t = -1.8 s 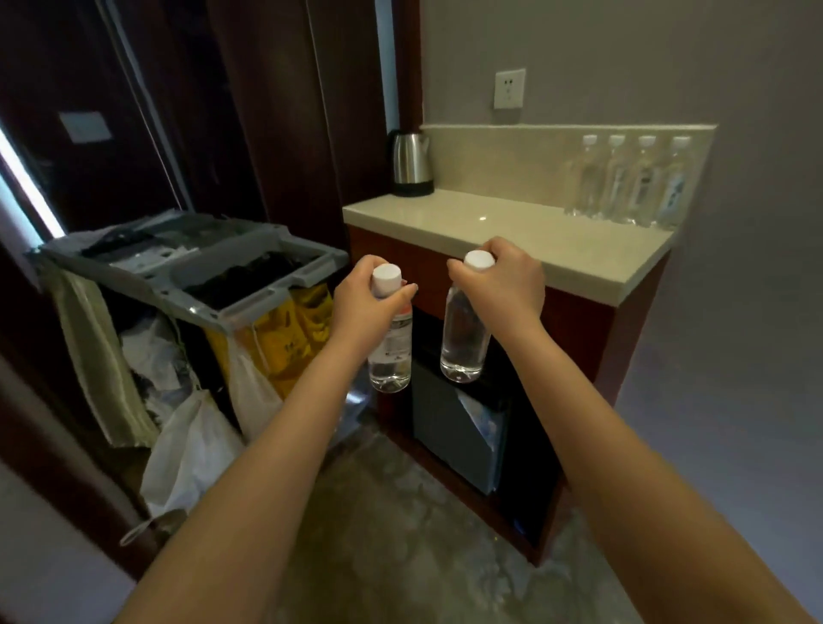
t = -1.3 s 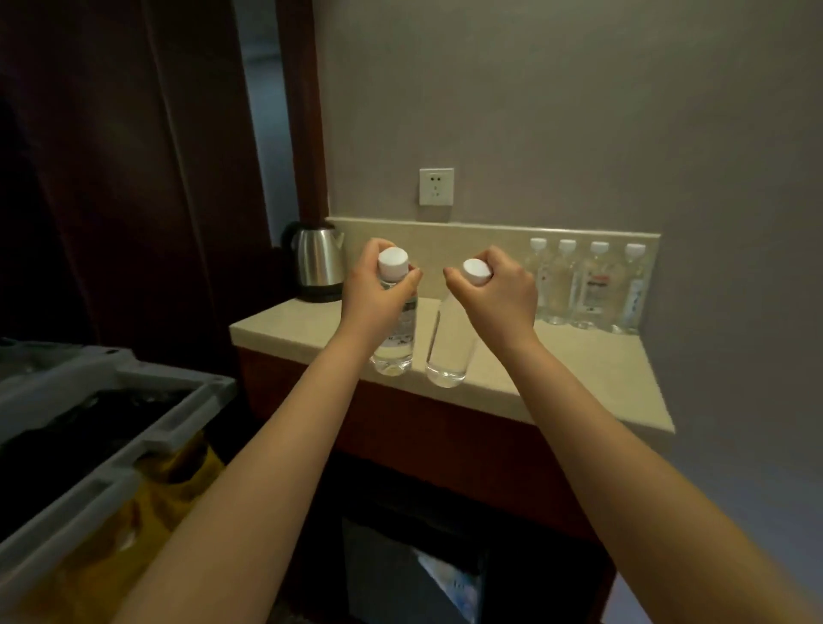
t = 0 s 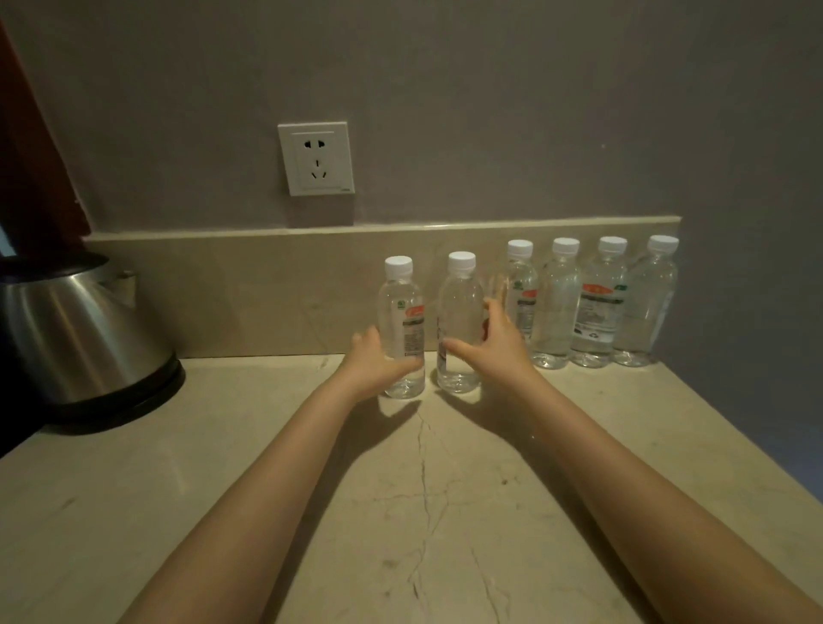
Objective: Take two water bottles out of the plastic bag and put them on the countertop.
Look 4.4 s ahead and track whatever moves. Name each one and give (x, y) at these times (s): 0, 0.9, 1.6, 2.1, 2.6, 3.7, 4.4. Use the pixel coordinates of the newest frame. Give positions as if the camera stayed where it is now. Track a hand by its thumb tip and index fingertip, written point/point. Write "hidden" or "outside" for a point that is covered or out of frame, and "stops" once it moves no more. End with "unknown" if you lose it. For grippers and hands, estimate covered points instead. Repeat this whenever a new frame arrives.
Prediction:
clear water bottle with white cap: (403, 328) (433, 307) (430, 304) (430, 304) hidden hidden hidden
clear water bottle with white cap: (459, 323) (474, 304) (471, 308) (471, 308) hidden hidden hidden
left hand: (424, 359)/(390, 332) (440, 357)/(413, 357) (448, 305)/(448, 307) outside unknown
right hand: (433, 343)/(465, 308) (473, 352)/(484, 350) (504, 327)/(508, 335) outside unknown

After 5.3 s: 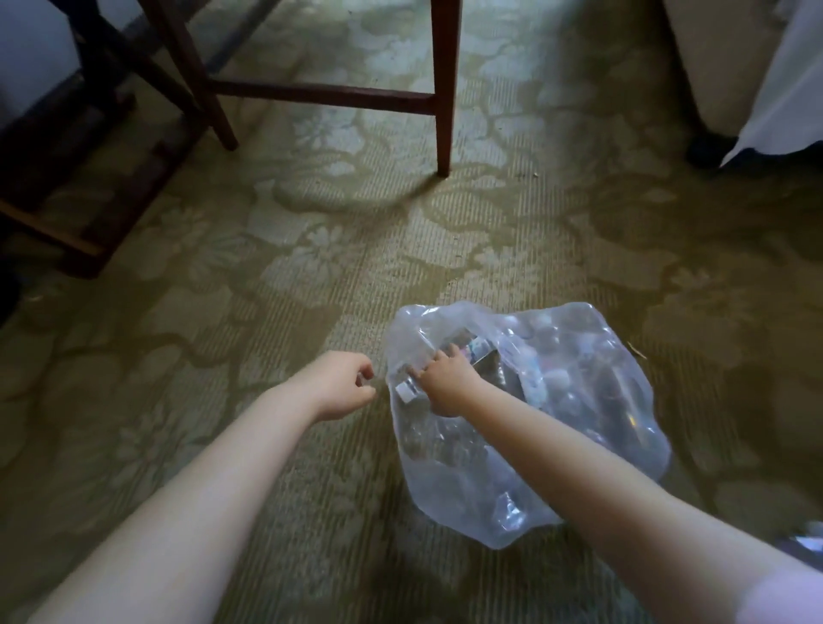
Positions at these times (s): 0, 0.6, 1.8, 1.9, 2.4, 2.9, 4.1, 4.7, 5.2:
clear water bottle with white cap: (444, 369) (423, 413) (397, 369) (389, 369) (359, 378) (310, 366) hidden hidden hidden
clear water bottle with white cap: hidden hidden hidden hidden (427, 417) (422, 387) hidden hidden hidden
left hand: (376, 385)/(372, 375) (363, 401)/(365, 365) (435, 351)/(407, 317) (423, 354)/(396, 319) (392, 361)/(376, 337) (349, 333)/(317, 312) unknown
right hand: (437, 397)/(411, 365) (405, 396)/(435, 371) (479, 374)/(491, 353) (473, 378)/(491, 356) (429, 442)/(437, 398) (440, 421)/(423, 355) unknown

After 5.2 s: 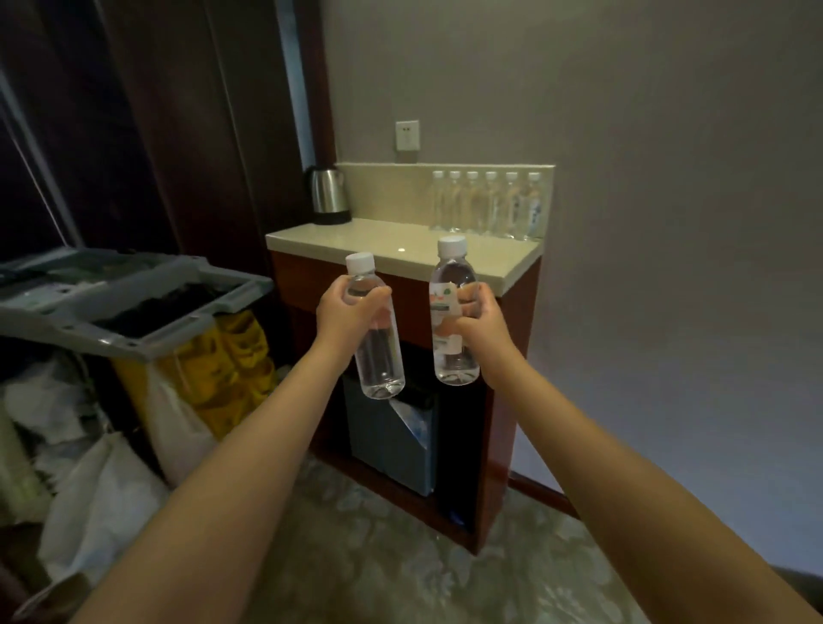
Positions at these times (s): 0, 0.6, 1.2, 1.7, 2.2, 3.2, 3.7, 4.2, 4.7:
clear water bottle with white cap: (374, 328) (359, 210) (381, 203) (391, 201) (396, 203) (399, 195) (399, 195) hidden hidden
clear water bottle with white cap: (454, 311) (403, 206) (409, 205) (411, 201) (411, 201) (412, 195) (412, 195) hidden hidden
left hand: (387, 288)/(378, 281) (370, 186)/(363, 186) (391, 189)/(388, 187) (400, 190)/(397, 189) (397, 218)/(393, 221) (395, 201)/(396, 205) (424, 197)/(431, 200) (512, 272)/(524, 272) (760, 471)/(781, 478)
right hand: (439, 332)/(456, 305) (393, 213)/(406, 201) (401, 211)/(413, 199) (403, 206)/(419, 196) (402, 221)/(418, 222) (406, 217)/(413, 222) (431, 210)/(434, 214) (523, 298)/(534, 304) (767, 520)/(792, 543)

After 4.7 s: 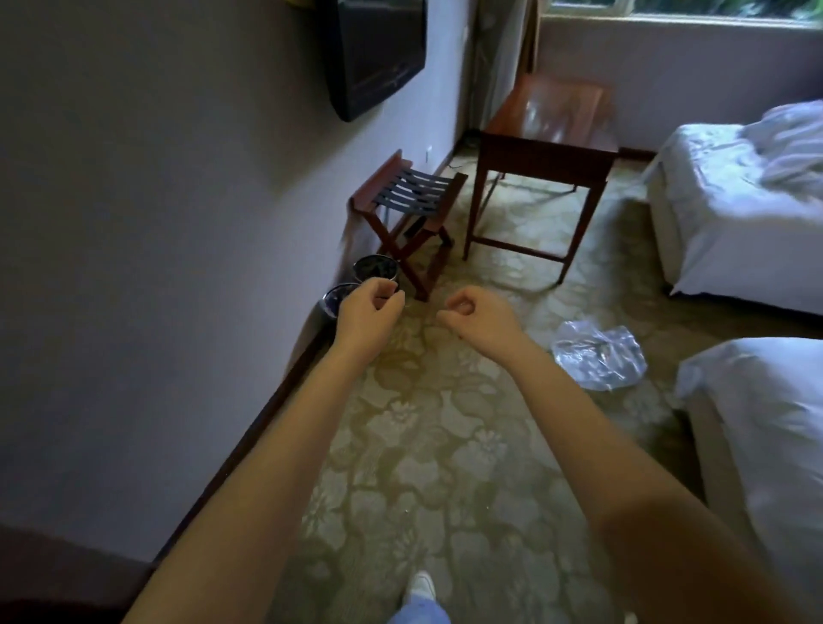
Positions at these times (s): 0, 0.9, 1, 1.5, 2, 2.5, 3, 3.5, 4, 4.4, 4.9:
clear water bottle with white cap: hidden hidden hidden hidden (599, 343) (587, 362) (588, 345) (603, 311) (588, 331) (596, 325) (577, 327)
left hand: (399, 290)/(397, 282) (612, 234)/(602, 236) (610, 230)/(601, 233) (606, 253)/(599, 257) (592, 319)/(589, 321) (585, 336)/(582, 337) (580, 322)/(582, 323) (602, 325)/(595, 315) (592, 340)/(586, 333) (603, 334)/(592, 329) (584, 334)/(574, 328)
right hand: (434, 310)/(442, 306) (635, 251)/(634, 252) (633, 246)/(632, 249) (620, 258)/(620, 260) (597, 323)/(598, 325) (589, 364)/(590, 355) (582, 339)/(584, 334) (600, 301)/(606, 303) (608, 336)/(605, 339) (597, 350)/(608, 353) (575, 362)/(576, 359)

